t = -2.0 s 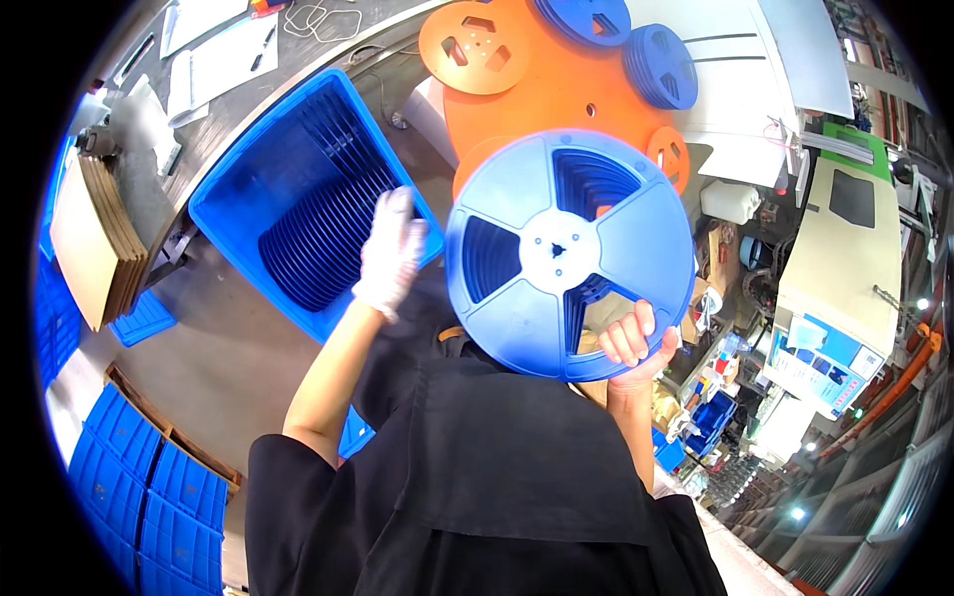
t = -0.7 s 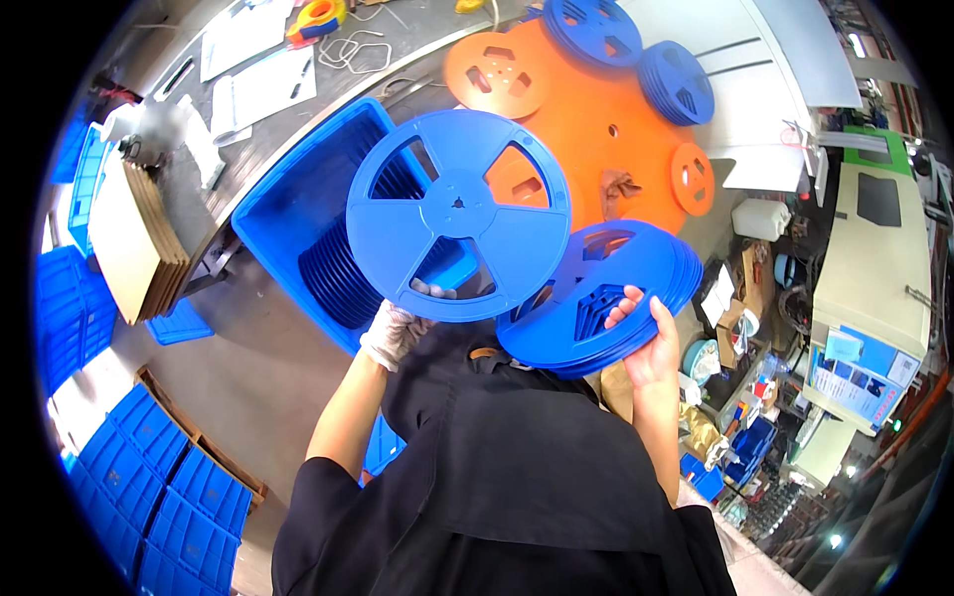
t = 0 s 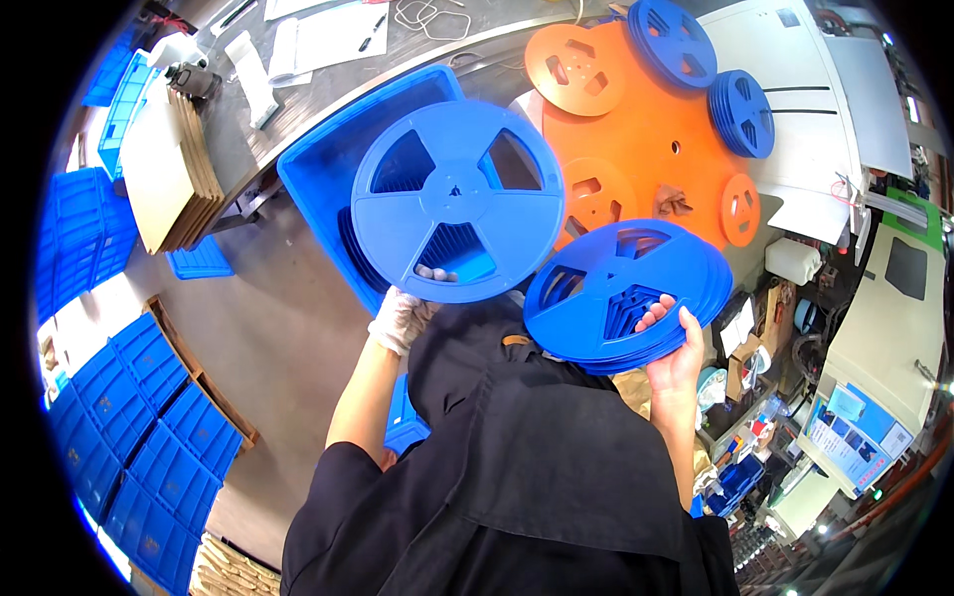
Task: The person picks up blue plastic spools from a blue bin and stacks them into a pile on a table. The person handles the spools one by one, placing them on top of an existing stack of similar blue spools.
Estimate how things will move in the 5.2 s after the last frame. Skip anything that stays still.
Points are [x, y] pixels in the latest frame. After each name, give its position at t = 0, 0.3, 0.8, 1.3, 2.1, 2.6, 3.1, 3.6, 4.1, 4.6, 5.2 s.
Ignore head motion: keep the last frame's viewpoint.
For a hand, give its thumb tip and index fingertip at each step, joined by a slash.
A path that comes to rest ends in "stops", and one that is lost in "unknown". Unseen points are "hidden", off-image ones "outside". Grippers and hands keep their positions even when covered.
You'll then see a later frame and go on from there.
stack of blue plastic spools: [626, 294] [628, 291] [632, 304] [650, 275] [656, 315] [640, 315] [632, 310] [639, 309] [645, 315] [648, 278] [662, 313]
blue plastic spool: [456, 198] [392, 201] [413, 167] hidden hidden hidden hidden hidden hidden hidden hidden
blue plastic spool: hidden hidden hidden hidden [552, 236] [514, 215] [482, 210] [387, 192] [429, 177] hidden hidden
left hand: [425, 290]/[424, 274] [406, 254]/[400, 237] [430, 207]/[422, 193] [516, 273]/[553, 251] [500, 293]/[511, 275] [437, 289]/[451, 268] [418, 291]/[429, 267] [398, 227]/[391, 215] [442, 212]/[419, 201] [533, 308]/[564, 296] [524, 294]/[532, 293]
right hand: [686, 310]/[666, 298] [684, 313]/[665, 300] [686, 330]/[668, 316] [753, 359]/[722, 357] [715, 317]/[684, 293] [701, 329]/[676, 310] [692, 322]/[667, 305] [696, 328]/[674, 311] [702, 343]/[681, 327] [753, 366]/[718, 363] [729, 312]/[689, 291]

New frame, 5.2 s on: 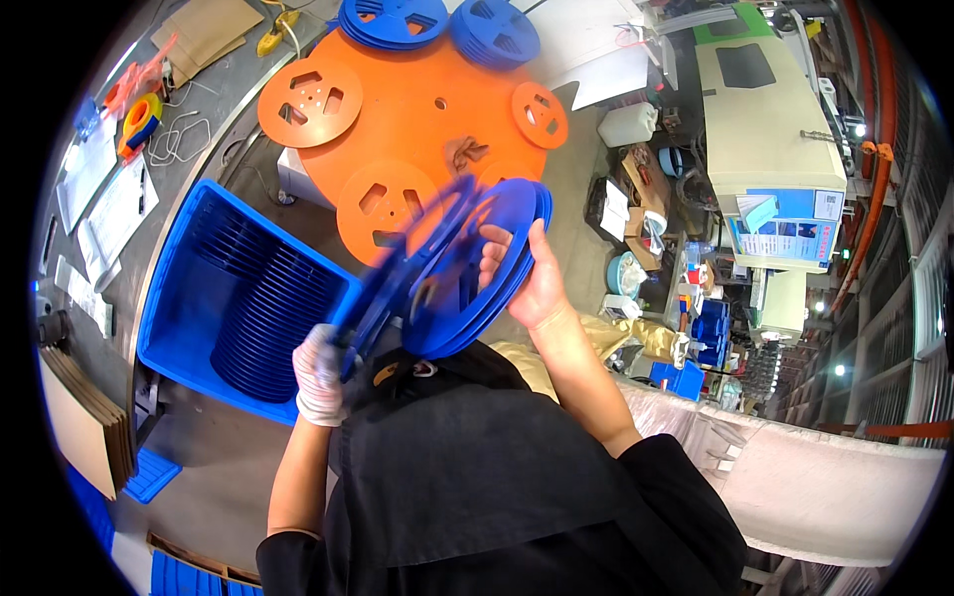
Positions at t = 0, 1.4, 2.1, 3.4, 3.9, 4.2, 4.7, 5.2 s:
stack of blue plastic spools: [477, 268] [440, 275] [451, 274] [386, 264] [400, 253] [426, 270] [459, 216] [439, 222]
blue plastic spool: [402, 271] [260, 297] [227, 300] hidden hidden hidden hidden hidden
blue plastic spool: hidden hidden hidden hidden [252, 302] [245, 316] [247, 313] [195, 343]
left hand: [332, 347]/[348, 336] [229, 386]/[250, 380] [200, 318]/[227, 308] [353, 299]/[322, 270] [259, 327]/[303, 288] [238, 354]/[277, 312] [235, 360]/[272, 319] [197, 385]/[221, 336]
right hand: [543, 221]/[489, 231] [500, 236]/[465, 260] [514, 247]/[478, 265] [531, 245]/[476, 287] [476, 262]/[435, 279] [534, 229]/[476, 254] [583, 221]/[549, 224] [561, 239]/[541, 240]

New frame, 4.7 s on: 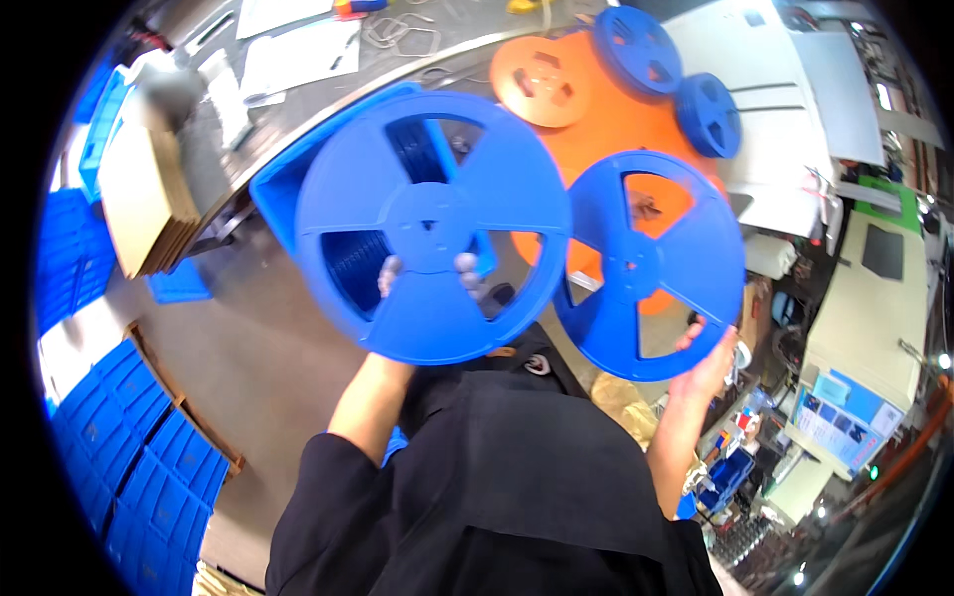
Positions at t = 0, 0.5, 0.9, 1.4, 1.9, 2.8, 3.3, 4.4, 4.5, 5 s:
stack of blue plastic spools: [644, 265] [624, 259] [608, 248] [607, 242] [551, 241] [553, 247] [527, 231] [572, 185] [532, 177] [506, 218]
blue plastic spool: [431, 226] [361, 216] [396, 224] [406, 223] [542, 263] hidden hidden [436, 212] [441, 213] hidden
left hand: [390, 257]/[451, 247] [337, 253]/[389, 228] [376, 256]/[427, 231] [377, 251]/[431, 228] [505, 276]/[567, 267] [520, 280]/[578, 275] [497, 260]/[542, 249] [482, 249]/[486, 223] [496, 253]/[504, 226] [486, 259]/[545, 244]
right hand: [732, 327]/[707, 313] [706, 330]/[692, 322] [698, 319]/[685, 314] [701, 310]/[684, 305] [671, 287]/[659, 282] [641, 239]/[669, 199] [648, 275]/[638, 273] [573, 309]/[580, 273] [536, 320]/[535, 284] [412, 350]/[374, 310]

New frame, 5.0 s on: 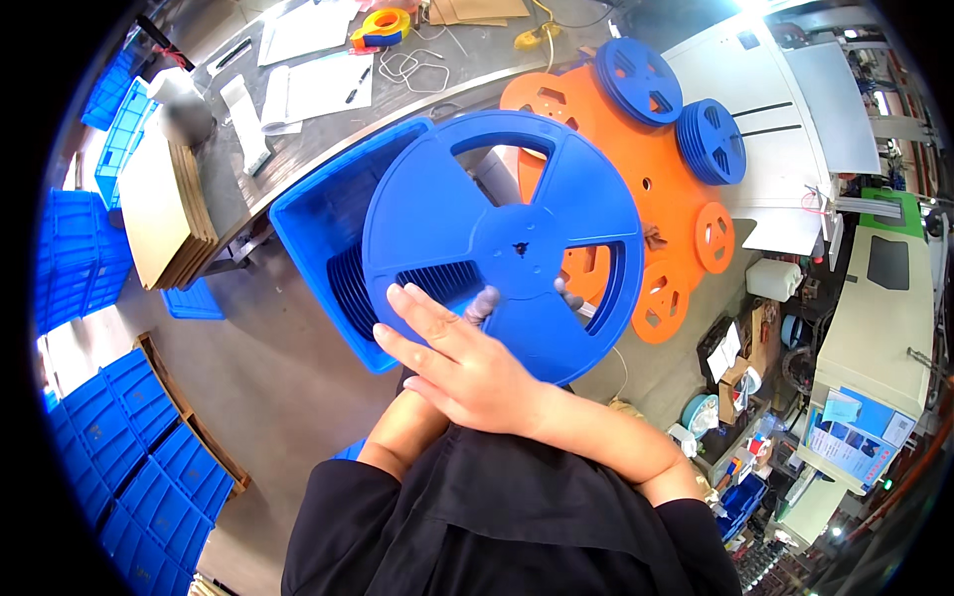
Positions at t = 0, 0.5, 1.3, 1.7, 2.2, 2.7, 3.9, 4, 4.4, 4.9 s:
stack of blue plastic spools: [513, 249] [421, 247] [390, 223] [394, 211] hidden hidden hidden hidden hidden hidden
blue plastic spool: hidden hidden [372, 232] [372, 244] [342, 270] [340, 249] hidden hidden hidden hidden
left hand: [494, 286]/[549, 273] [398, 278]/[457, 260] [388, 231]/[391, 237] [379, 248]/[391, 255] [332, 283]/[364, 269] [339, 251]/[360, 251] [384, 293]/[381, 292] [411, 310]/[399, 303] [456, 365]/[453, 363] [459, 338]/[455, 334]
right hand: [424, 368]/[390, 329] [591, 390]/[594, 370] [563, 418]/[563, 404] [565, 427]/[565, 417] [566, 411]/[563, 403] [569, 414]/[567, 405] [587, 265]/[588, 255] [601, 219]/[607, 206] [647, 144]/[653, 120] [634, 113]/[637, 110]

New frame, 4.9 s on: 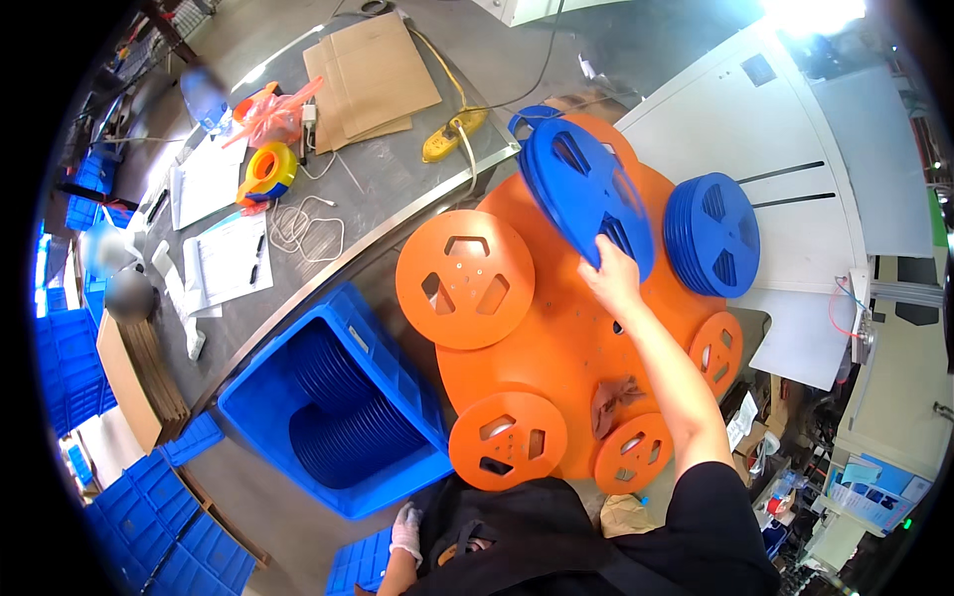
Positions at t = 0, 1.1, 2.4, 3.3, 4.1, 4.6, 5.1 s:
short stack of blue plastic spools: [589, 197] [428, 584] [482, 590] outside outside [482, 589] outside
blue plastic spool: hidden hidden [256, 588] [264, 588] [283, 593] [255, 595] [265, 576]
left hand: [413, 511]/[412, 502] [332, 531]/[300, 512] outside outside/[290, 576] outside outside/[277, 594] outside/[293, 559]
right hand: [584, 263]/[591, 253] outside outside outside outside outside outside

